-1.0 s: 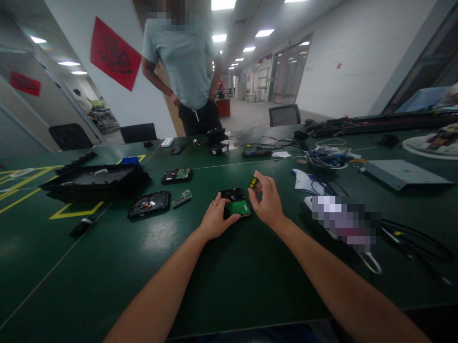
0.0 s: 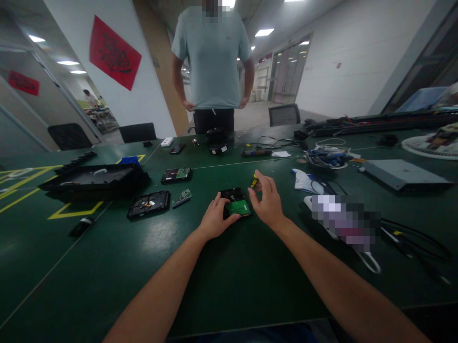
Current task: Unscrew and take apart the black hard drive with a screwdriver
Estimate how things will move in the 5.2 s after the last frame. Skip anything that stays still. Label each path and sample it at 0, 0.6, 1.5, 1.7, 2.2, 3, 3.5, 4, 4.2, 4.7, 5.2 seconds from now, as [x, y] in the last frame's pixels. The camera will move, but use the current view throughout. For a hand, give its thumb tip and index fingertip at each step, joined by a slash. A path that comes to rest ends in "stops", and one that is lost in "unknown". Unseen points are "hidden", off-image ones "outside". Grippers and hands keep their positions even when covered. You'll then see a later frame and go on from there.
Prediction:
yellow and black screwdriver: [253, 184] [253, 183] [252, 183] [254, 183] [253, 183] [253, 183] [253, 184] [253, 183] [253, 183] [254, 184] [270, 179]
right hand: [252, 189]/[255, 170] [252, 189]/[255, 169] [251, 190]/[255, 170] [251, 190]/[255, 170] [253, 189]/[256, 170] [252, 189]/[255, 169] [252, 189]/[256, 169] [252, 189]/[254, 170] [252, 190]/[254, 169] [252, 190]/[253, 170] [264, 186]/[271, 166]

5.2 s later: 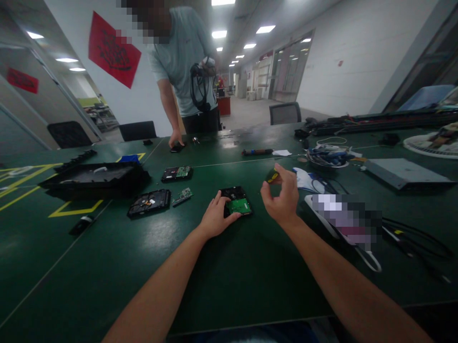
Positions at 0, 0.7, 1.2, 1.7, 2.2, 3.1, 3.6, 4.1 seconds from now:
yellow and black screwdriver: [270, 178] [279, 208] [284, 225] stops
left hand: [239, 215]/[231, 202] [239, 215]/[231, 202] [239, 215]/[231, 202] [238, 215]/[231, 202] [238, 215]/[231, 202] [238, 215]/[231, 201] [238, 213]/[231, 201] [225, 200]/[227, 202]
right hand: [265, 184]/[272, 165] [263, 195]/[257, 191] [254, 202]/[253, 203] [249, 207]/[249, 209] [250, 205]/[250, 206] [250, 203]/[250, 204] [250, 204]/[249, 204] [257, 201]/[254, 201]

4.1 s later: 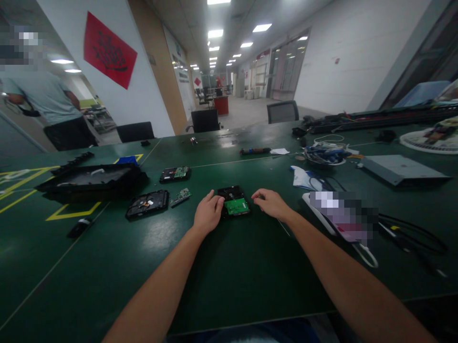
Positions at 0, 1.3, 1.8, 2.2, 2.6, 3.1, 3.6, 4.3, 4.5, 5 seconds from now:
black hard drive with green circuit board: [233, 202] [241, 210] [247, 213] [246, 216] [245, 218] [243, 220] stops
yellow and black screwdriver: [281, 223] [275, 205] [279, 196] [282, 189] [286, 179] [270, 182] [243, 186] [205, 193] [206, 193] [212, 196]
left hand: [223, 199]/[225, 201] [220, 203]/[216, 199] [228, 206]/[228, 197] [233, 208]/[228, 202] [254, 229]/[237, 204] [250, 231]/[238, 207] [238, 208]/[232, 192] [211, 194]/[207, 184] [210, 194]/[207, 182] [216, 196]/[214, 185]
right hand: [255, 200]/[252, 200] [269, 186]/[269, 183] unknown

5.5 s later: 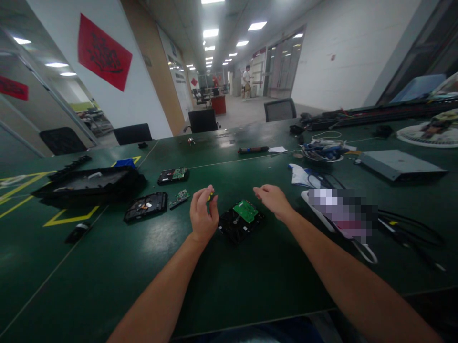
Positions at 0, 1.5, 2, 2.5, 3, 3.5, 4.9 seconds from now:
black hard drive with green circuit board: [241, 221] [240, 219] [240, 220] [240, 215] [234, 212] stops
yellow and black screwdriver: [210, 197] [209, 198] [216, 193] [236, 167] [231, 179] stops
left hand: [214, 198]/[213, 186] [213, 198]/[212, 187] [219, 193]/[217, 181] [241, 171]/[240, 152] [237, 182]/[233, 172] stops

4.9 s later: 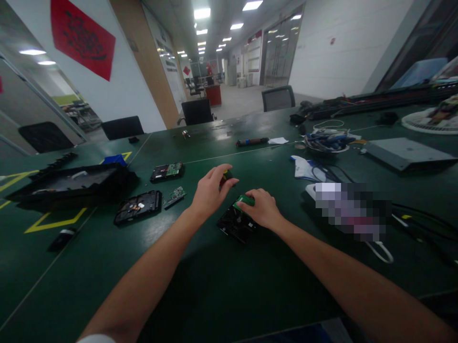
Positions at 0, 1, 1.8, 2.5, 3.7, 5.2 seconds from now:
yellow and black screwdriver: [228, 178] [228, 180] [233, 180] [234, 180] [238, 176] [235, 179]
left hand: [235, 180]/[232, 168] [235, 181]/[232, 169] [236, 182]/[238, 169] [244, 181]/[241, 168] [241, 170]/[245, 166] [239, 163]/[242, 168]

